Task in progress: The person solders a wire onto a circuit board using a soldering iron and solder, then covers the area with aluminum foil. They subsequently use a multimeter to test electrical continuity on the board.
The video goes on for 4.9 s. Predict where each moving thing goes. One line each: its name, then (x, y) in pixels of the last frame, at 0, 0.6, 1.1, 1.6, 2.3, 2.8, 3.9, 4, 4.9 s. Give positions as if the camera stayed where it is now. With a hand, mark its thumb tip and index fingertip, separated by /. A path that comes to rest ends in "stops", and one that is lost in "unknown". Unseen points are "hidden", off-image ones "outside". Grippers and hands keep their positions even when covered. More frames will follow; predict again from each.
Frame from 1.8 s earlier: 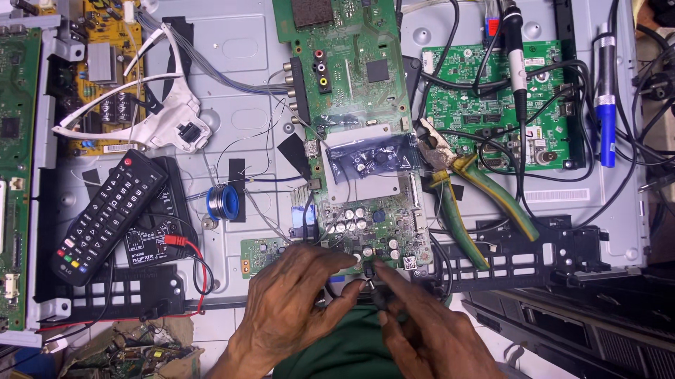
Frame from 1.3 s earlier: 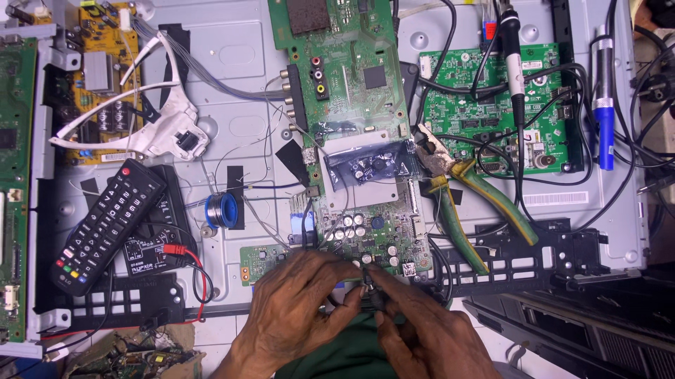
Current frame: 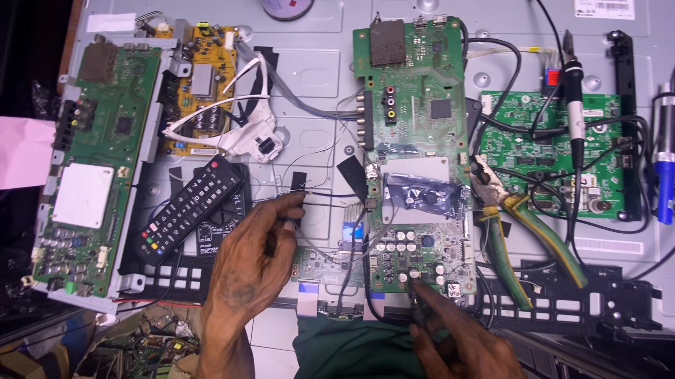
thin silver solder wire: (329, 256) (323, 245) (343, 246) (374, 264) (346, 218) (349, 226) (330, 233) (347, 243) (374, 280)
left hand: (284, 227)/(301, 197) (334, 259)/(346, 245) (345, 267)/(352, 256) (368, 274)/(367, 254) (341, 230)/(338, 228) (343, 240)/(341, 238) (325, 241)/(330, 245) (335, 253)/(338, 255) (379, 281)/(386, 279)

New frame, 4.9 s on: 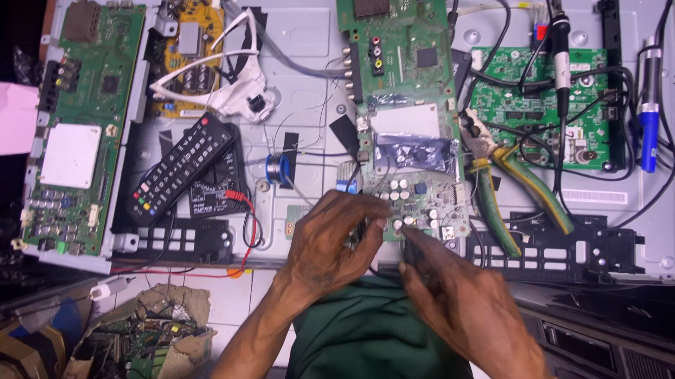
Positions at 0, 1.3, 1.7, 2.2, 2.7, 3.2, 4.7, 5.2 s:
black TV remote control: (180, 169) (187, 162) (156, 169) (163, 201) stops
black digital multimeter: (217, 177) (217, 177) (217, 177) (215, 163) (221, 167) (221, 162) (231, 154) (304, 108)
left hand: (378, 216)/(385, 216) (215, 167)/(167, 130) (179, 167)/(108, 141) (261, 195)/(205, 161) (243, 204)/(199, 155) (195, 207)/(201, 174) (291, 240)/(252, 195) (236, 208)/(219, 243)
right hand: (408, 278)/(406, 231) (285, 222)/(301, 199) (306, 212)/(311, 169) (319, 217)/(328, 168) (299, 226)/(305, 198) (226, 247)/(198, 171) (272, 245)/(271, 176) (343, 180)/(380, 125)

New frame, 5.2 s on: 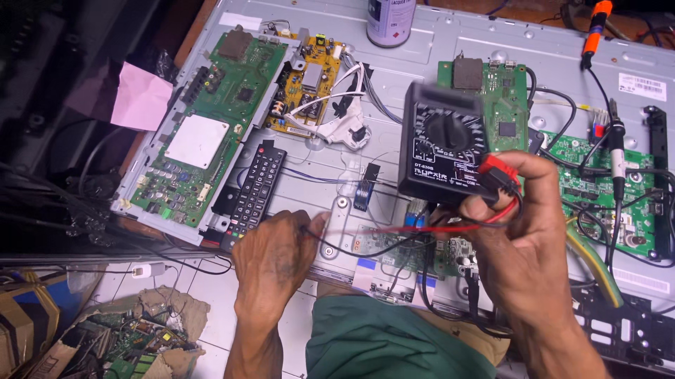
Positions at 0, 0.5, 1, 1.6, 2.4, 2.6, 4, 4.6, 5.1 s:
black digital multimeter: (445, 142) (412, 184) (397, 196) (396, 173) (407, 180) (407, 180) (407, 180) (394, 179) (388, 179)
red test probe: hidden hidden hidden hidden hidden (450, 356) (490, 325) (449, 246) (441, 247)
left hand: (326, 215)/(297, 244) (331, 279)/(289, 334) (373, 311)/(346, 348) (387, 294)/(356, 337) (392, 250)/(383, 292) (341, 224)/(340, 269) (505, 331)/(495, 272) (399, 181)/(382, 189) (384, 174)/(377, 186)
right hand: (469, 201)/(496, 168) (435, 248)/(439, 207) (410, 245)/(403, 213) (432, 236)/(406, 174) (409, 341)/(370, 298) (445, 361)/(413, 342) (489, 322)/(464, 294) (450, 245)/(451, 232) (445, 250)/(421, 215)

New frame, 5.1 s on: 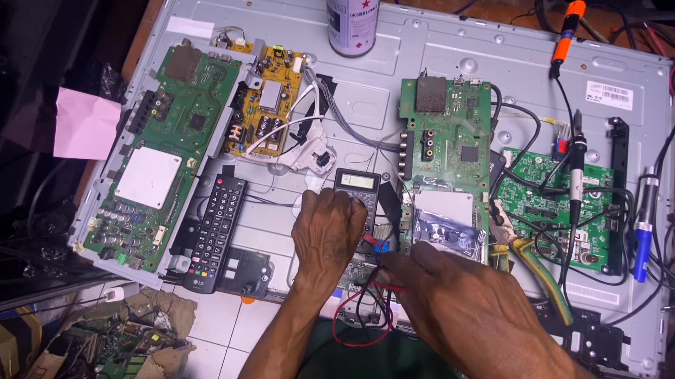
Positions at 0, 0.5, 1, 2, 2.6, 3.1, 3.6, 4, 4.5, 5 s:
red test probe: (399, 288) (413, 298) (410, 294) (419, 315) (449, 355) (466, 319) (456, 366) outside hidden hidden
black test probe: hidden hidden hidden hidden (429, 342) (451, 314) (433, 338) outside hidden hidden
left hand: (349, 202)/(342, 214) (354, 222)/(353, 199) (360, 218)/(352, 199) (358, 220)/(353, 202) (473, 374)/(445, 325) (432, 336)/(399, 333) outside/(419, 367) (415, 356)/(424, 331) (399, 376)/(400, 353) (420, 337)/(434, 319)
right hand: (403, 292)/(380, 255) (414, 300)/(399, 269) (412, 299)/(389, 259) (420, 312)/(407, 282) (458, 345)/(441, 303) (486, 327)/(478, 304) (456, 359)/(480, 345) (440, 364)/(438, 354) outside/(402, 364) (437, 373)/(409, 339)

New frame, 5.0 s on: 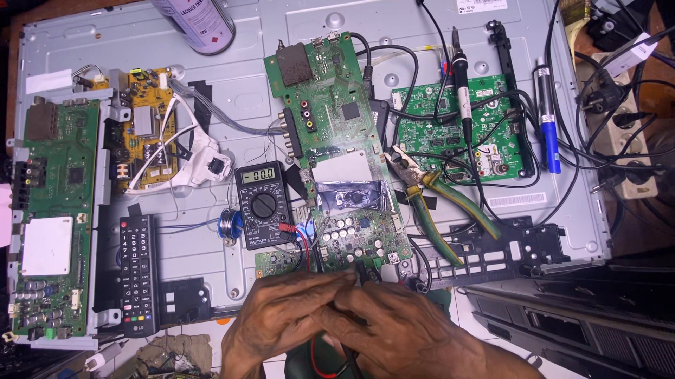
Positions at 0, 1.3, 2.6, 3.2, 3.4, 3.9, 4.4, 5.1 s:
red test probe: hidden (427, 276) (318, 253) (320, 252) (320, 254) (317, 256) (312, 256) (329, 262)
black test probe: hidden (333, 312) (414, 236) (432, 240) (440, 264) (435, 268) (435, 269) (431, 265)
left hand: (335, 307)/(345, 285) (370, 291)/(376, 259) (345, 250)/(341, 238) (344, 250)/(346, 242) (341, 255)/(338, 244) (338, 255)/(334, 250) (332, 248)/(329, 247) (351, 265)/(352, 249)
right hand: (369, 333)/(323, 313) (416, 275)/(409, 272) (390, 235)/(389, 227) (416, 239)/(411, 231) (412, 260)/(415, 254) (418, 269)/(414, 266) (411, 272)/(409, 272) (412, 270)/(413, 272)

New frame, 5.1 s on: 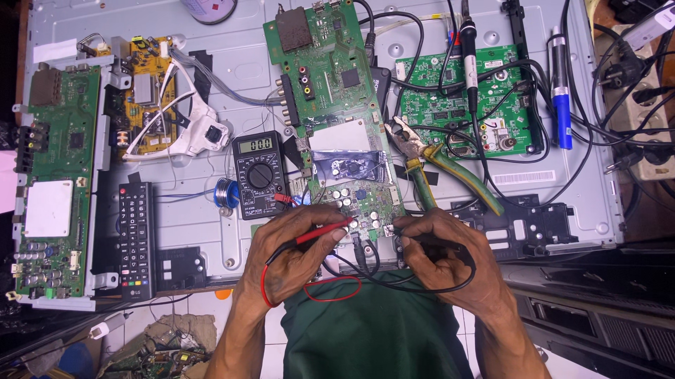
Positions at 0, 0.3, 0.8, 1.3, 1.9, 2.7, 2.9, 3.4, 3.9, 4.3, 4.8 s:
red test probe: (321, 231) (322, 236) (330, 220) (329, 216) (332, 211) (334, 209) (334, 211) (336, 212) stops
left hand: (342, 234)/(345, 218) (341, 229)/(345, 214) (343, 223)/(352, 220) (344, 221)/(346, 218) (344, 219)/(345, 213) (350, 210)/(350, 208) (350, 211)/(352, 206) (350, 212)/(350, 208) (354, 213)/(355, 206) stops

